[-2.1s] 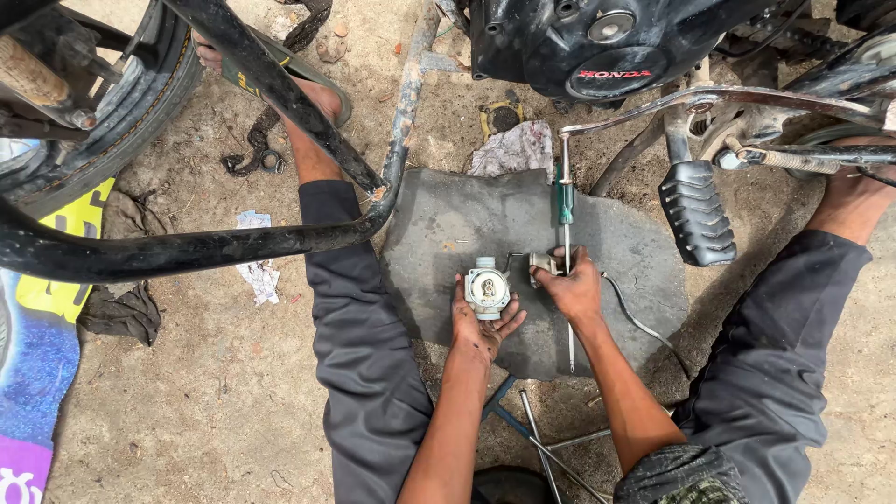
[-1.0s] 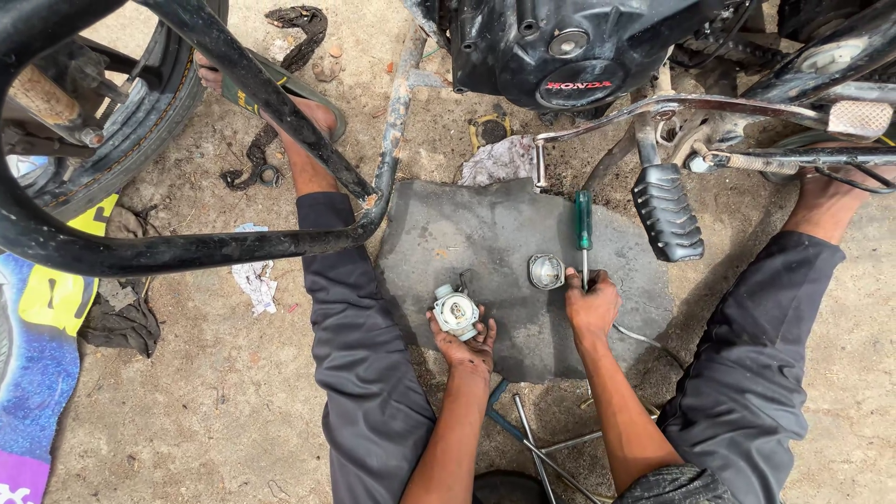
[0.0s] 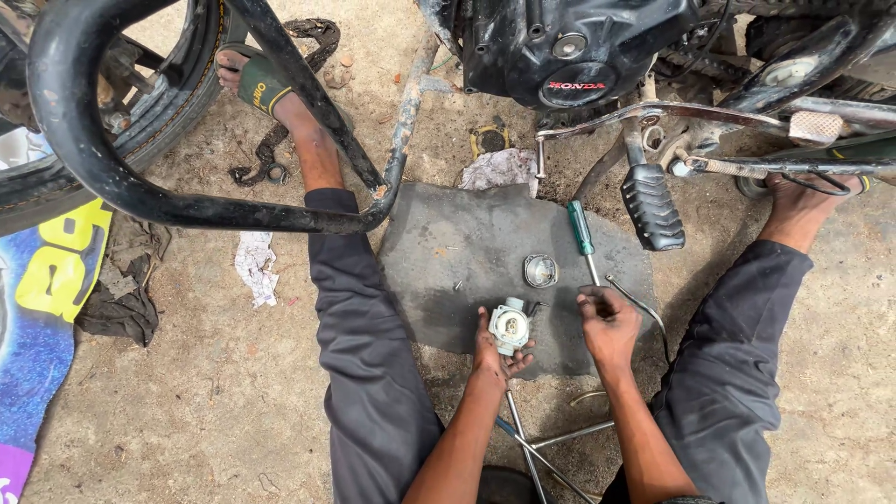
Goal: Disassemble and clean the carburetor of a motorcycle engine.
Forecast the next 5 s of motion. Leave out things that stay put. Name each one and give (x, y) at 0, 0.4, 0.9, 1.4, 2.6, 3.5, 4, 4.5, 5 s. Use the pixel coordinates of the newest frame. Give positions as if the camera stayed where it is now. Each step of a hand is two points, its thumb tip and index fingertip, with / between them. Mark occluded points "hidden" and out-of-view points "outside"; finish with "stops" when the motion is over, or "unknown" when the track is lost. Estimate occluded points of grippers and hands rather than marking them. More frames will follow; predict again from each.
metal carburetor body: (510, 326) (501, 325) (504, 317) (507, 314) (507, 316) (506, 325) (505, 324) (506, 321) (493, 276)
cream plastic carburetor float: (512, 326) (508, 324) (510, 314) (514, 311) (513, 314) (512, 321) (520, 312) (537, 279) (533, 272)
left hand: (480, 310)/(523, 324) (483, 298)/(508, 324) (485, 293)/(507, 316) (487, 295)/(511, 315) (486, 296)/(512, 314) (489, 300)/(509, 319) (487, 300)/(509, 321) (485, 302)/(504, 313) (484, 264)/(484, 277)
right hand: (583, 299)/(583, 291) (529, 344)/(510, 304) (521, 342)/(521, 324) (515, 332)/(525, 327) (568, 301)/(568, 291) (527, 344)/(507, 310) (535, 333)/(515, 298) (547, 296)/(535, 266) (596, 313)/(607, 286)

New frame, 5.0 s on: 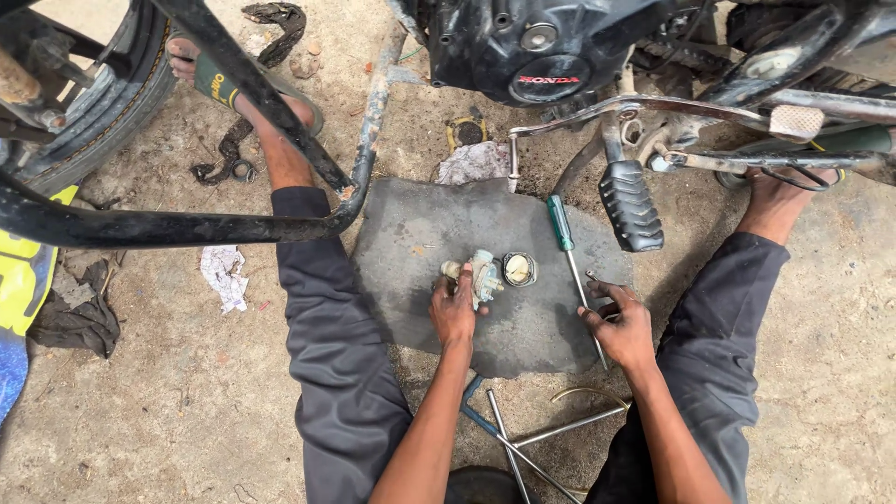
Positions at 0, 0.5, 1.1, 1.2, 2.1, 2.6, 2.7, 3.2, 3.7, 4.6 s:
metal carburetor body: (476, 276) (505, 259) (511, 257) (507, 256) (488, 261) (472, 279) (468, 283) (455, 276) (456, 274) (512, 324)
left hand: (467, 264)/(468, 277) (515, 263)/(487, 256) (525, 263)/(493, 249) (517, 261)/(491, 246) (462, 240)/(500, 249) (447, 262)/(474, 271) (443, 265)/(469, 274) (429, 263)/(462, 268) (431, 262)/(466, 263) (483, 281)/(535, 320)
right hand: (581, 312)/(591, 285) (582, 311)/(593, 281) (582, 310)/(591, 284) (582, 311)/(591, 285) (575, 313)/(580, 292) (519, 305)/(543, 243) (512, 305)/(536, 244) (519, 259)/(525, 247) (522, 266)/(529, 253) (568, 331)/(561, 274)

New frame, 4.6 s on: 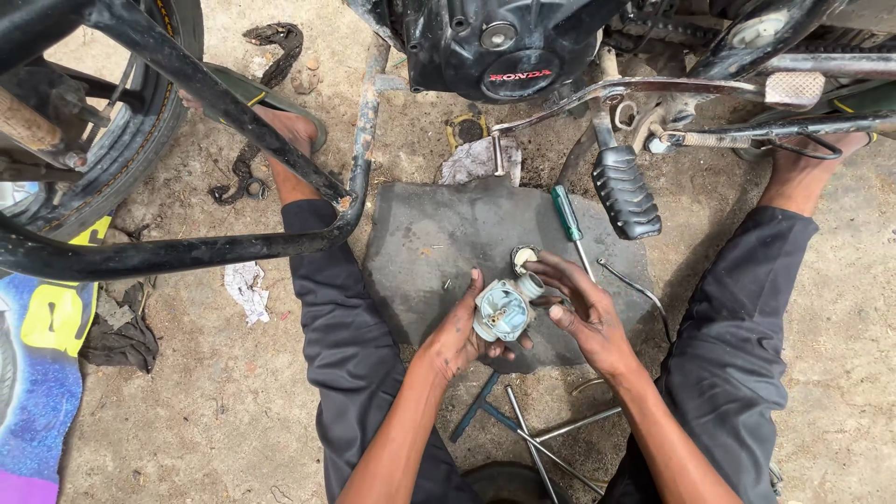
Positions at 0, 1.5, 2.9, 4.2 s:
metal carburetor body: (504, 309) (501, 307) (505, 319) (483, 292)
left hand: (472, 269)/(528, 303) (473, 288)/(507, 300) (479, 307)/(515, 315) (438, 277)/(474, 263)
right hand: (548, 311)/(542, 255) (516, 337)/(537, 265) (510, 351)/(535, 278) (528, 321)/(538, 278)

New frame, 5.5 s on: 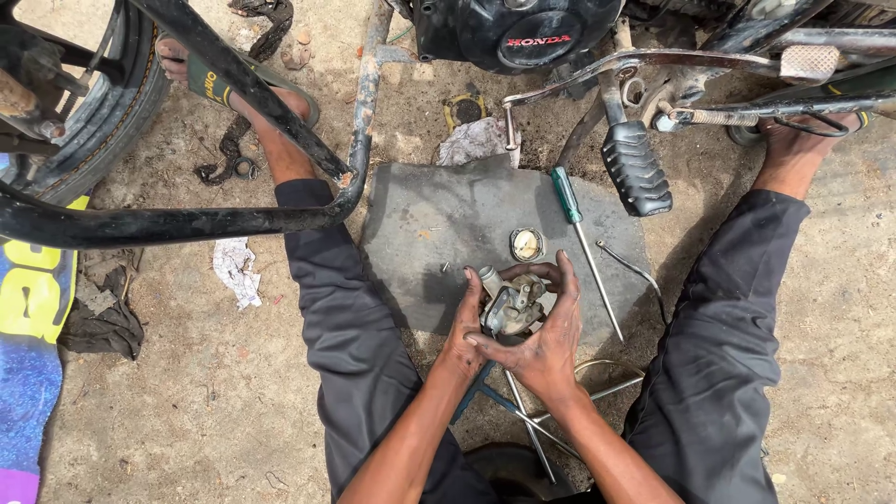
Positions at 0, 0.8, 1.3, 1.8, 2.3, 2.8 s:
metal carburetor body: (512, 304) (500, 306) (484, 282) (479, 283) (476, 285) (487, 300)
long green-handled screwdriver: (585, 245) (585, 245) (585, 245) (576, 230) (586, 270) (663, 374)
left hand: (464, 270)/(521, 270) (448, 265)/(516, 268) (440, 253)/(495, 240) (440, 248)/(493, 250) (451, 251)/(489, 257) (478, 269)/(492, 278)
right hand: (466, 339)/(564, 252) (465, 362)/(552, 260) (553, 277)/(582, 246) (557, 239)/(587, 234) (595, 282)/(601, 278) (794, 394)/(734, 346)

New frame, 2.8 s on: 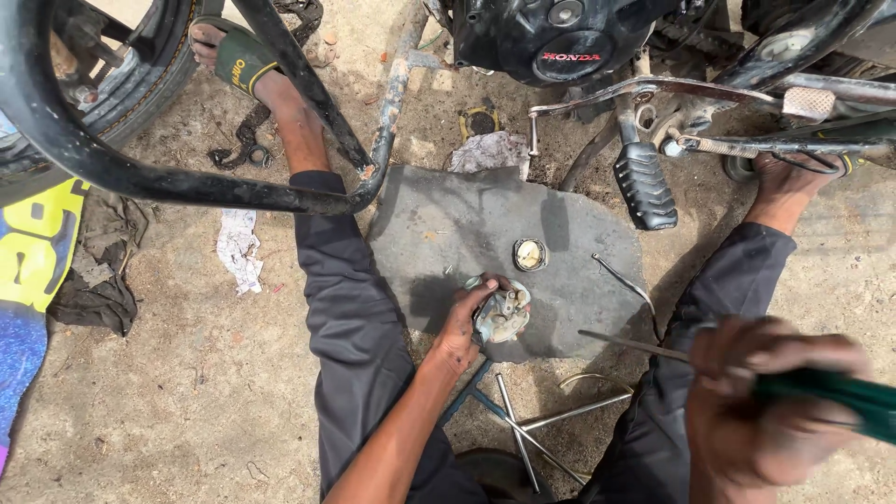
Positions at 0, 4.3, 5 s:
metal carburetor body: (501, 311) (507, 328) (509, 288)
long green-handled screwdriver: (728, 367) hidden (625, 171)
left hand: (495, 279)/(508, 290) (503, 286)/(522, 286) (504, 257)/(525, 253)

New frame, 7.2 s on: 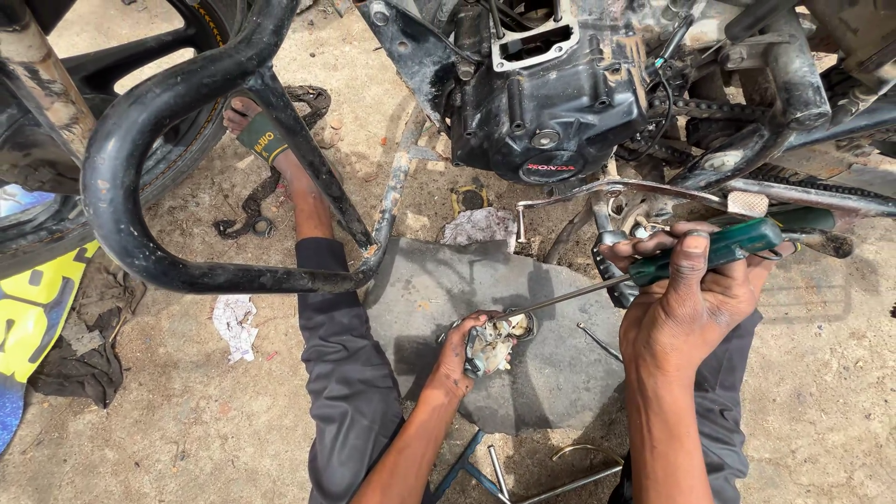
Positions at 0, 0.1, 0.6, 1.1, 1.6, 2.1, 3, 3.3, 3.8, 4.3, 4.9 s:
long green-handled screwdriver: (610, 281) (612, 283) (618, 291) (610, 286) (609, 285) (587, 275) (585, 285) (573, 261) (593, 265) (583, 265) (583, 272)
left hand: (482, 316)/(499, 313) (482, 316)/(498, 314) (481, 314)/(499, 316) (482, 314)/(499, 316) (480, 315)/(497, 317) (485, 319)/(501, 320) (489, 326)/(504, 327) (485, 324)/(505, 327) (486, 325)/(498, 322) (481, 321)/(495, 323) (470, 325)/(483, 324)
right hand: (694, 235)/(705, 231) (694, 237)/(707, 233) (704, 246)/(697, 246) (697, 242)/(703, 240) (693, 242)/(697, 238) (653, 232)/(660, 199) (746, 236)/(649, 243) (685, 222)/(624, 201) (746, 209)/(717, 182) (702, 157)/(660, 189) (660, 141)/(640, 146)

